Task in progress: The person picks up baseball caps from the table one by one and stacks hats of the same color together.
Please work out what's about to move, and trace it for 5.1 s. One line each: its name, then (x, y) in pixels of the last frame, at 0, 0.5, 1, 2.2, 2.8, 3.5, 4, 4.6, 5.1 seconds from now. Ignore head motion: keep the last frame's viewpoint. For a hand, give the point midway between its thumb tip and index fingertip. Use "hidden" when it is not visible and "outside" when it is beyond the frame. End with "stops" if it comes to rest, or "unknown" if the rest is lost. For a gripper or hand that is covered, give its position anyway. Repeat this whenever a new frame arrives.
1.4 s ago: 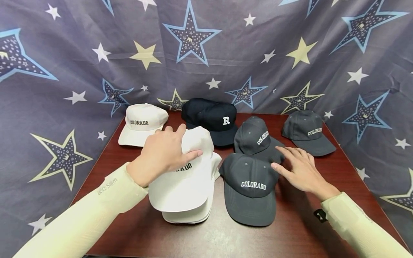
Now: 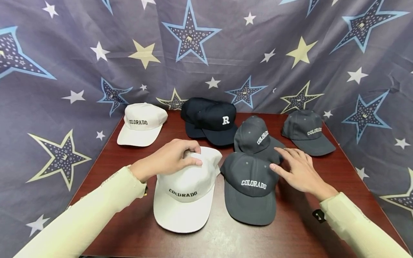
left hand: (195, 161) (192, 149) (191, 148) (186, 154) (186, 148) (172, 141) (164, 141) (160, 142) (159, 142)
right hand: (266, 156) (265, 157) (265, 158) (266, 159) (265, 157) (264, 149) (258, 136) (250, 132) (247, 129)

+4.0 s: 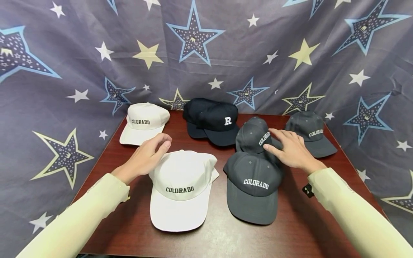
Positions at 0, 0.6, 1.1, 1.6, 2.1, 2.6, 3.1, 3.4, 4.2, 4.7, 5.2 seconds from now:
gray Colorado cap: (256, 138) (256, 138) (256, 138) (257, 140) (260, 142) (271, 136) (277, 133) (273, 143) (253, 178) stops
right hand: (260, 137) (252, 132) (249, 129) (249, 133) (254, 132) (270, 122) (280, 120) (276, 132) (251, 159) (247, 155) (252, 153)

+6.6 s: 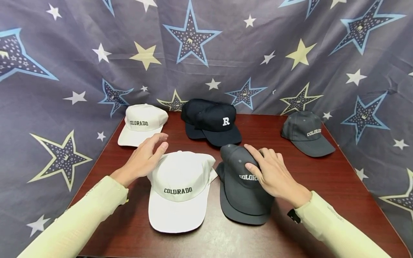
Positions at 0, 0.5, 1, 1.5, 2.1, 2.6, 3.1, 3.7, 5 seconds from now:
white Colorado cap: (142, 125) (142, 125) (142, 125) (142, 125) (142, 125) (142, 125) (142, 125) (142, 125) (148, 134)
gray Colorado cap: (247, 179) (245, 190) stops
left hand: (163, 139) (163, 140) (164, 140) (163, 141) (162, 142) (155, 136) (141, 128) (139, 126) (145, 125)
right hand: (240, 156) (239, 159) (238, 158) (240, 158) (250, 151) (257, 151) (262, 152) (265, 152) (268, 153)

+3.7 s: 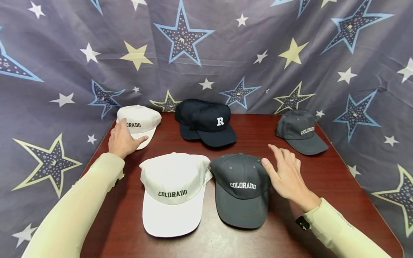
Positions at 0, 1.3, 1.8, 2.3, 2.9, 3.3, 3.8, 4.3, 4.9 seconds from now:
white Colorado cap: (136, 126) (140, 136) (139, 141) (138, 145) (133, 148) (132, 143) (132, 130) (155, 145) (168, 171)
left hand: (131, 127) (138, 126) (139, 131) (138, 133) (134, 134) (133, 125) (130, 109) (151, 122) (169, 145)

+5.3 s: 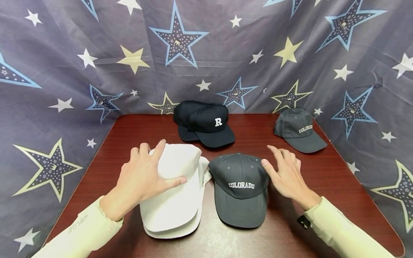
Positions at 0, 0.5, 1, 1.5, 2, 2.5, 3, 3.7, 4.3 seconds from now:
white Colorado cap: (171, 186) (171, 196) (173, 192) stops
left hand: (170, 159) (172, 174) (175, 169) (175, 169) (175, 167) (170, 156) (163, 147) (156, 146) (153, 149)
right hand: (259, 153) (258, 153) (259, 154) (258, 154) (259, 153) (261, 150) (271, 141) (284, 124) (288, 120)

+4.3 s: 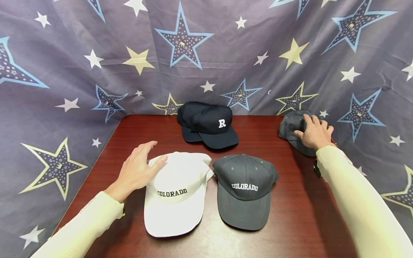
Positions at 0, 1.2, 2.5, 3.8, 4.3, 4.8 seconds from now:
gray Colorado cap: (301, 133) (300, 139) (298, 146) (275, 157) (256, 172) (244, 178)
left hand: (157, 149) (155, 148) (151, 147) (151, 153) stops
right hand: (293, 122) (291, 130) (292, 131) (273, 138) (251, 151) (234, 161)

